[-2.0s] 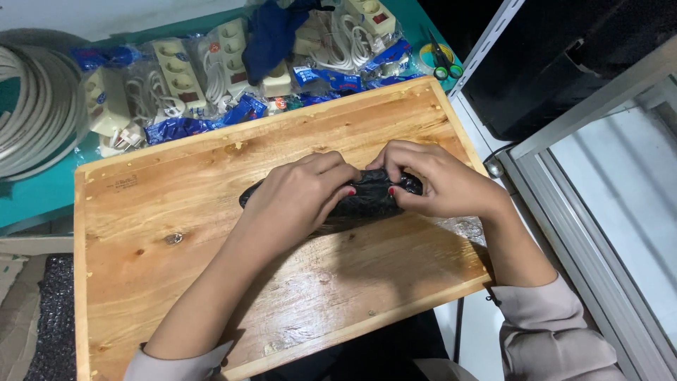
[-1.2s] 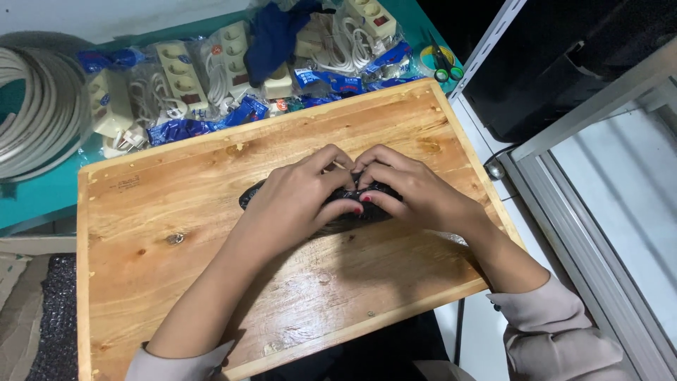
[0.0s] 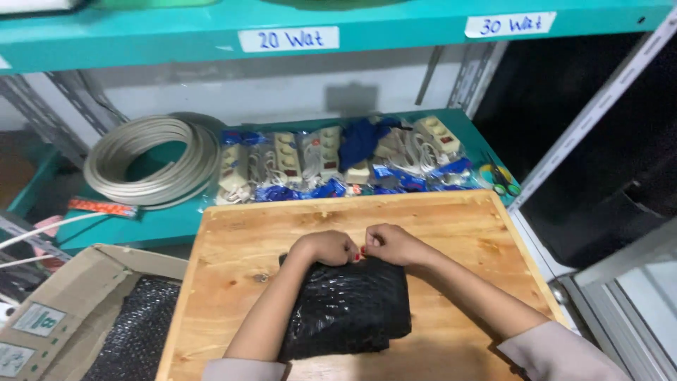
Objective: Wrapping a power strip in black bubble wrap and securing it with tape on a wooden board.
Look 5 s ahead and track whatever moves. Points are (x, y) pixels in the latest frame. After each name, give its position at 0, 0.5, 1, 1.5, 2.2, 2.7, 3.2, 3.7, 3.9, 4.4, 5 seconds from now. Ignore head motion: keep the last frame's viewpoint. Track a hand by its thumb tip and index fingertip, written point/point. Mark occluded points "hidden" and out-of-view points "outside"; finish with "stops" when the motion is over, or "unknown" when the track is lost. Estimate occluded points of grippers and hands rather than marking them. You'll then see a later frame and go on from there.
black bubble-wrapped package: (347, 302) (244, 288) (244, 288) (244, 288) (336, 307) (340, 311) (336, 325) (380, 304) (378, 305) (362, 299) (378, 303)
clear tape piece: hidden (255, 79) (240, 61) (234, 72) (368, 142) (379, 257) (386, 259) hidden hidden hidden hidden
left hand: (352, 256)/(354, 264) (259, 107)/(270, 104) (234, 54)/(241, 47) (258, 62)/(252, 49) (369, 266)/(340, 229) (364, 289)/(343, 258) (366, 308)/(348, 284) (384, 338)/(378, 274) (380, 333)/(388, 276) (369, 309)/(370, 311) (385, 309)/(365, 287)
right hand: (365, 252)/(372, 251) (262, 83)/(258, 81) (253, 62)/(259, 74) (237, 65)/(238, 70) (373, 144)/(370, 155) (385, 252)/(389, 261) (398, 265)/(401, 258) (403, 325)/(428, 282) (404, 319)/(407, 295) (390, 323)/(391, 307) (390, 303)/(423, 265)

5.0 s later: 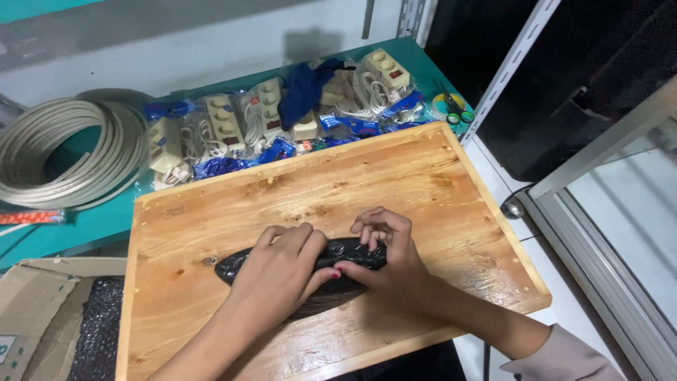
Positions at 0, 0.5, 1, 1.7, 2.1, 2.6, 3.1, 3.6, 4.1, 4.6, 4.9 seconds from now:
black bubble-wrapped package: (323, 270) (326, 282) (312, 281) (296, 287) (296, 288) (295, 288) (293, 288) (293, 288) (296, 290) stops
left hand: (339, 271)/(315, 253) (330, 280)/(342, 265) (344, 273)/(349, 264) (330, 278)/(330, 281) (332, 278)/(342, 278) (335, 277)/(344, 277) (336, 276)/(337, 281) (336, 275)/(336, 281) (341, 284)/(343, 285) (354, 300)/(348, 283) (349, 303)/(349, 280)
right hand: (341, 265)/(368, 219) (346, 275)/(375, 226) (366, 243)/(356, 230) (365, 294)/(354, 281) (357, 292)/(341, 273) (358, 296)/(357, 274) (358, 299)/(365, 274) (353, 289)/(359, 267) (357, 301)/(360, 255) (357, 298)/(363, 261) (357, 244)/(375, 243)

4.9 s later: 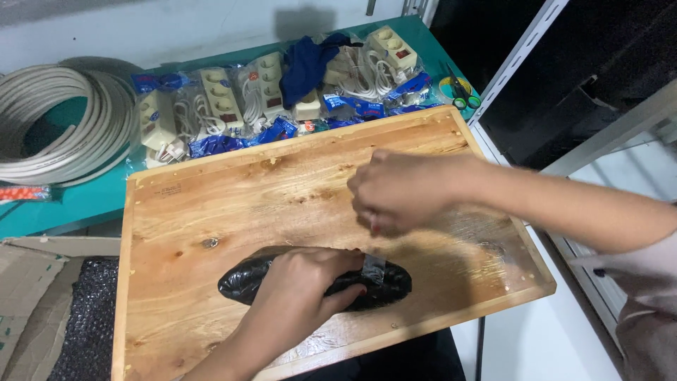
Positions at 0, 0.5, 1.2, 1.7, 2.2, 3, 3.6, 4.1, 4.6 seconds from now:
black bubble-wrapped package: (315, 278) (316, 277) (316, 274) (318, 269) (316, 272) (327, 276) (321, 254) (306, 243) (306, 243)
clear tape piece: hidden hidden hidden hidden hidden hidden hidden (82, 1) outside
left hand: (361, 289)/(360, 266) (362, 287)/(363, 265) (362, 283)/(363, 263) (361, 283)/(359, 260) (363, 287)/(375, 256) (322, 300)/(320, 241) (273, 197)/(263, 190) (79, 35)/(111, 40) outside
right hand: (369, 229)/(388, 227) (382, 246)/(381, 262) (367, 239)/(374, 251) (361, 246)/(369, 254) (359, 242)/(354, 232) (363, 289)/(369, 250) (374, 201)/(379, 217) (224, 70)/(236, 72) outside

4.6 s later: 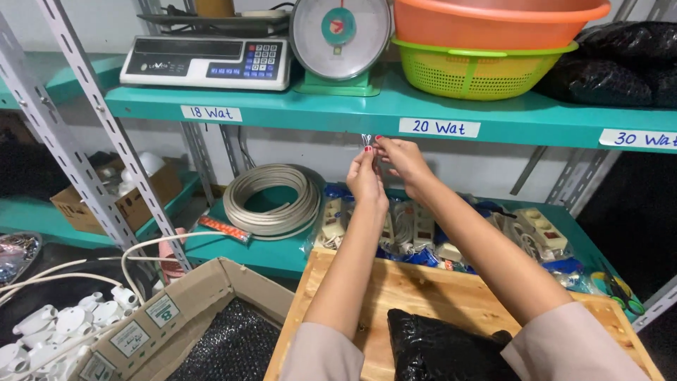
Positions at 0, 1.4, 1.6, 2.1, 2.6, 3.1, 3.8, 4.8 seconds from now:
black bubble-wrapped package: (446, 349) (448, 365) (453, 367) outside outside outside outside outside
clear tape piece: (367, 141) (450, 277) (457, 307) (464, 357) outside hidden hidden hidden
left hand: (372, 147)/(371, 149) (421, 321)/(384, 307) (435, 334)/(398, 302) outside/(432, 368) outside outside outside outside
right hand: (377, 137)/(372, 144) (446, 268)/(451, 276) (450, 302)/(457, 310) outside/(467, 354) outside outside outside outside

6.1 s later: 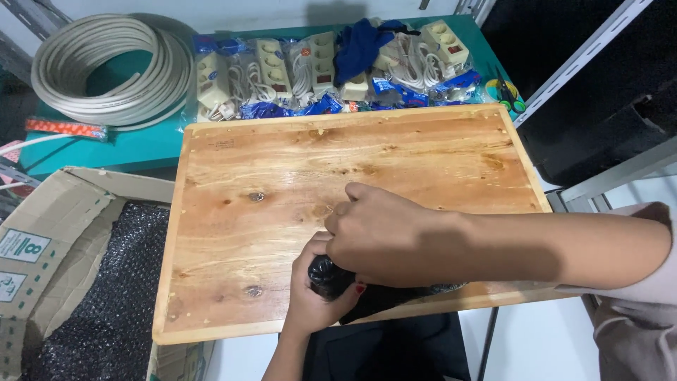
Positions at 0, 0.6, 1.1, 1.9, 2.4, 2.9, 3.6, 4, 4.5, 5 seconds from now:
black bubble-wrapped package: (376, 289) (391, 291) (395, 282) (396, 271) (398, 275) (396, 253) (403, 229) (396, 239) (408, 190) (403, 164)
left hand: (362, 278)/(345, 255) (362, 285)/(350, 278) (359, 288)/(345, 285) (360, 295)/(333, 271) (365, 294)/(342, 267) (361, 261)/(339, 228) (337, 232)/(327, 192) (347, 260)/(330, 220) (399, 208)/(380, 128) (386, 146)/(371, 142)
right hand: (355, 248)/(372, 261) (382, 249)/(380, 267) (354, 244)/(305, 208) (354, 253)/(312, 194) (358, 261)/(311, 201) (468, 179)/(412, 181) (436, 228)/(447, 179) (444, 240)/(426, 201) (423, 178)/(425, 175) (400, 149)/(395, 142)

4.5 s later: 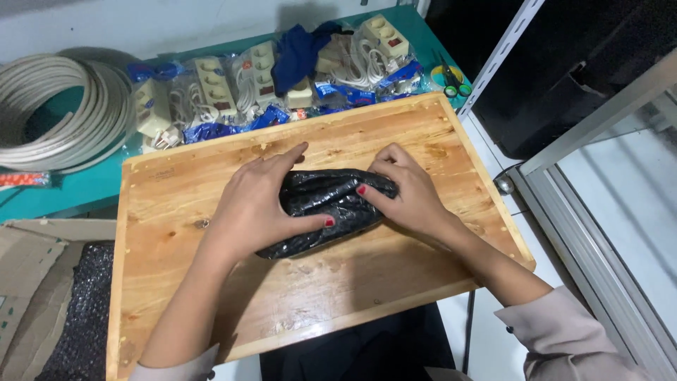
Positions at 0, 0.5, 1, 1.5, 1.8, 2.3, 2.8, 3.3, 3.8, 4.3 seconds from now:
black bubble-wrapped package: (323, 208) (319, 182) (322, 178) (319, 177) (321, 179) (316, 184) (313, 207) (278, 197) (273, 177) (273, 177)
clear tape piece: hidden hidden hidden hidden hidden hidden (97, 18) outside outside outside
left hand: (333, 222)/(307, 143) (318, 159)/(308, 155) (337, 208)/(313, 170) (337, 203)/(322, 164) (334, 205)/(329, 165) (340, 198)/(334, 163) (330, 163)/(332, 164) (279, 104)/(286, 99) outside outside
right hand: (361, 186)/(367, 180) (334, 160)/(329, 152) (348, 149)/(324, 156) (345, 190)/(340, 171) (344, 194)/(342, 179) (347, 178)/(344, 172) (97, 13)/outside outside outside outside

